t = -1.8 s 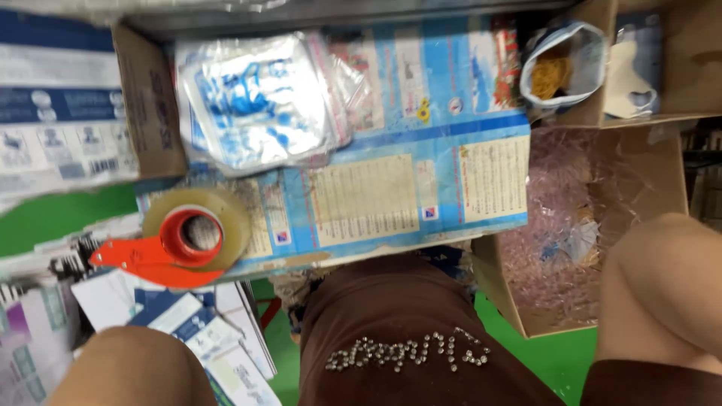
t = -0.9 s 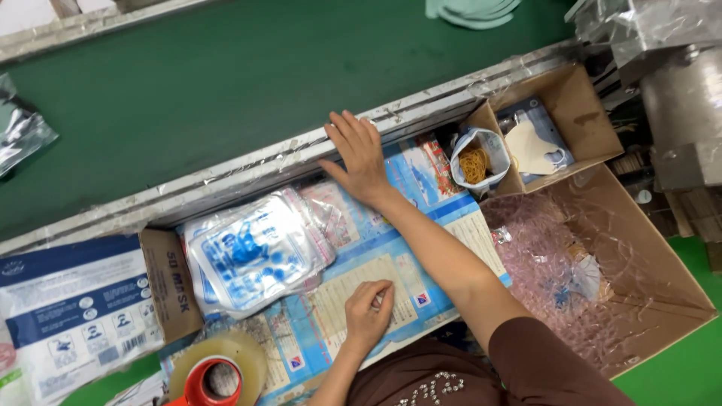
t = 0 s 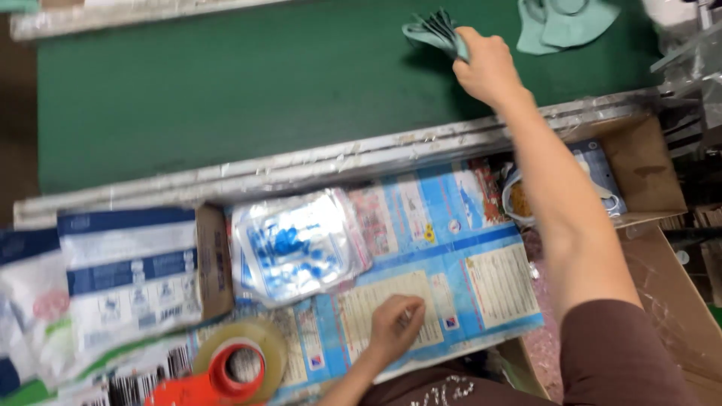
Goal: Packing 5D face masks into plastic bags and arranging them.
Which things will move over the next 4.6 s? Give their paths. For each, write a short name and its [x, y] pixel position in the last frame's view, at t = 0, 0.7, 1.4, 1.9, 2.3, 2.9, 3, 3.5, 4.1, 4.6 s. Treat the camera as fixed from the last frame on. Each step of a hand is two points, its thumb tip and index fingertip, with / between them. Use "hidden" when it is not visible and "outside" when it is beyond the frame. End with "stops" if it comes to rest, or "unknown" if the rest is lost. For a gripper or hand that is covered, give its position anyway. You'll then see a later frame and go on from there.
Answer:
stack of green face masks: [438, 37] [382, 292] [418, 313] [405, 316] [407, 329] [410, 277] [390, 216] [365, 228] [391, 292] [381, 304]
clear plastic bag: hidden hidden hidden hidden hidden hidden hidden [284, 243] [354, 306] [385, 307]
left hand: [421, 308]/[420, 300] [397, 317]/[363, 260] [363, 329]/[392, 314] [390, 318]/[392, 291] [398, 330]/[402, 298] [359, 283]/[359, 266] [332, 248]/[321, 233] [314, 237]/[309, 232] [362, 306]/[339, 273] [388, 310]/[375, 286]
right hand: [460, 64]/[460, 39] [395, 311]/[392, 269] [449, 329]/[429, 288] [418, 309]/[408, 278] [407, 320]/[401, 291] [395, 279]/[387, 255] [381, 241]/[378, 228] [365, 250]/[364, 228] [388, 312]/[383, 287] [412, 311]/[404, 303]

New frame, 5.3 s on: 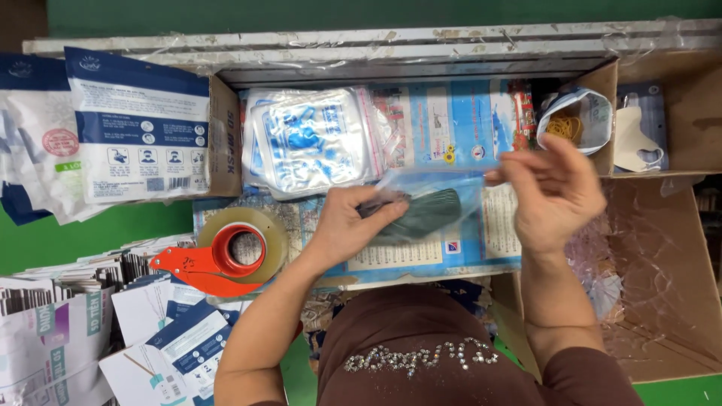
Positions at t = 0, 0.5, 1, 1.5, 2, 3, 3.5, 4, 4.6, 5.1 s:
stack of green face masks: [417, 214] [424, 213] [425, 242] [428, 240] [448, 241] [460, 270] [210, 11] outside hidden hidden
clear plastic bag: [426, 205] [419, 209] [419, 231] [426, 232] [448, 231] [458, 265] [206, 14] outside hidden hidden
stack of green face masks: hidden hidden hidden hidden hidden hidden outside outside [401, 174] [429, 249]
thin pink peel-off strip: hidden [421, 131] [390, 165] [705, 252] hidden hidden hidden hidden hidden hidden
left hand: [401, 210]/[403, 199] [406, 205]/[407, 188] [410, 213]/[394, 157] [407, 212]/[416, 189] [430, 204]/[440, 184] [408, 257]/[410, 252] [250, 111]/[218, 92] [336, 195]/[339, 184] [387, 189]/[375, 154] [309, 187]/[387, 203]
right hand: [502, 164]/[526, 135] [525, 160]/[527, 156] [409, 168]/[403, 145] [660, 231]/[651, 241] [557, 241]/[557, 235] [502, 249]/[498, 235] [460, 55]/[491, 3] outside [416, 212]/[420, 139] [419, 241]/[416, 198]

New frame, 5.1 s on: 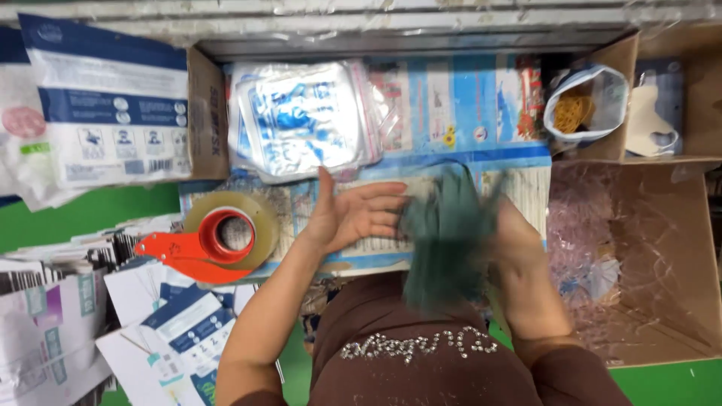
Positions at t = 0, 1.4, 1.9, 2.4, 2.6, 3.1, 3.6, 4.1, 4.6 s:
stack of green face masks: [446, 237] [430, 250] [404, 108] [418, 144] [425, 177] [427, 224] [424, 225] [428, 245] [428, 213]
clear plastic bag: hidden hidden [309, 113] [385, 160] [392, 200] [425, 229] [426, 213] [427, 233] [431, 202]
left hand: [319, 169]/[403, 187] [422, 246]/[444, 224] [352, 106]/[348, 99] [392, 178]/[395, 165] [394, 200]/[378, 163] [436, 260]/[427, 201] [416, 211]/[408, 198] [416, 208]/[421, 165] [403, 193]/[404, 161]
right hand: [435, 228]/[433, 181] [426, 231]/[417, 188] [389, 132]/[398, 102] [408, 172]/[399, 161] [408, 195]/[407, 173] [442, 228]/[441, 212] [477, 184]/[485, 173] [431, 185]/[434, 166] [617, 153]/[608, 160]

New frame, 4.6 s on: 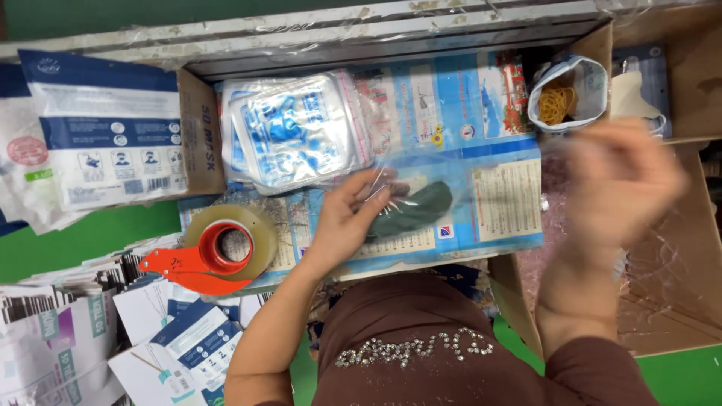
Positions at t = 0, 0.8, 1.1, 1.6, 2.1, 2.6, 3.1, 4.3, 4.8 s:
stack of green face masks: [408, 211] [440, 266] [447, 282] [284, 87] outside stops
clear plastic bag: [412, 201] [436, 255] [442, 282] [280, 81] [75, 16] stops
stack of green face masks: hidden hidden hidden outside outside [414, 174] [441, 225] [413, 235] [418, 237]
left hand: [383, 194]/[383, 163] [407, 220]/[425, 203] [380, 241]/[391, 249] [247, 127]/[231, 124] [305, 168]/[304, 155] [400, 189]/[391, 164] [316, 182]/[387, 177] [398, 236]/[401, 214] [411, 239]/[421, 222]
right hand: [576, 137]/[569, 145] [481, 228]/[475, 214] [501, 241]/[490, 241] [489, 58]/[510, 15] outside [422, 211]/[423, 150] [448, 235]/[447, 189] [419, 227]/[422, 199] [422, 225]/[421, 196]

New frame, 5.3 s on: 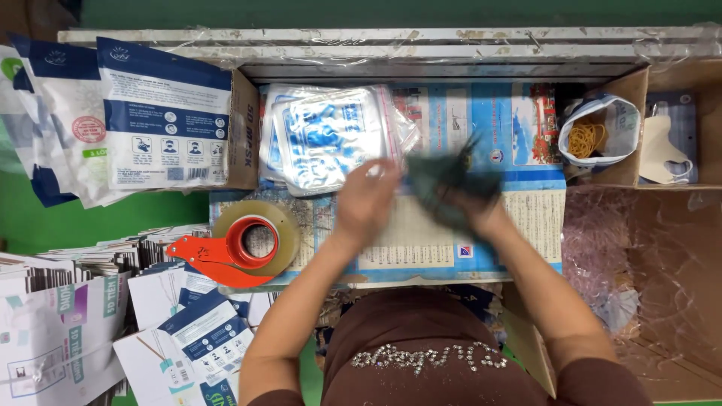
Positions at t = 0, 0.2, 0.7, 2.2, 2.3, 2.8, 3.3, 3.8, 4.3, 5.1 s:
stack of green face masks: [451, 184] [422, 128] [412, 127] [433, 233] [433, 232] [429, 227] [441, 243] [433, 223] [426, 229] [426, 253]
clear plastic bag: hidden [329, 136] [326, 135] [429, 235] [432, 229] [428, 223] [440, 232] [436, 214] [429, 219] [429, 239]
left hand: [395, 180]/[400, 169] [371, 141]/[358, 127] [361, 128]/[358, 127] [437, 233]/[418, 217] [427, 222]/[415, 208] [430, 227]/[426, 211] [417, 234]/[422, 237] [420, 211]/[428, 203] [413, 198]/[424, 200] [422, 235]/[422, 186]
right hand: [429, 216]/[432, 168] [408, 151]/[409, 134] [399, 153]/[401, 139] [437, 232]/[437, 221] [449, 215]/[451, 203] [444, 210]/[447, 186] [461, 189]/[473, 184] [475, 199]/[495, 179] [419, 233]/[419, 188] [423, 217]/[418, 202]

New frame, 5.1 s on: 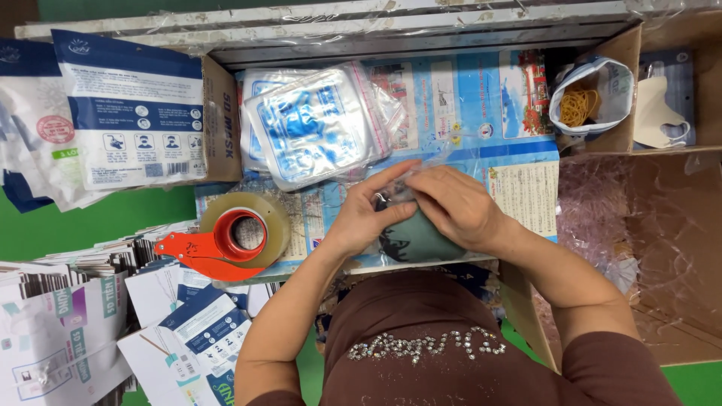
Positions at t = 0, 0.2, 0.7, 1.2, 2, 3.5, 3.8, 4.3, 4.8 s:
stack of green face masks: [420, 235] [430, 240] [434, 236] [454, 238] [447, 235] outside hidden hidden hidden
clear plastic bag: [423, 220] [430, 226] [432, 224] [453, 229] [445, 234] outside hidden hidden hidden
stack of green face masks: hidden hidden hidden hidden hidden [418, 149] [405, 174] [398, 181] [404, 171]
single green face mask: hidden hidden hidden hidden hidden [472, 39] [455, 97] [520, 80] hidden
left hand: [416, 215]/[414, 164] [417, 220]/[410, 160] [420, 222]/[417, 158] [437, 204]/[451, 189] [398, 230]/[392, 225] [383, 153]/[394, 134] [392, 192]/[385, 169] [389, 193]/[381, 179] [401, 188]/[391, 176]
right hand: [415, 197]/[408, 181] [423, 173]/[421, 156] [446, 153]/[450, 144] [577, 238]/[575, 244] [486, 201]/[487, 189] [442, 146]/[436, 121] [425, 187]/[422, 166] [526, 108]/[529, 114] [438, 188]/[437, 187]

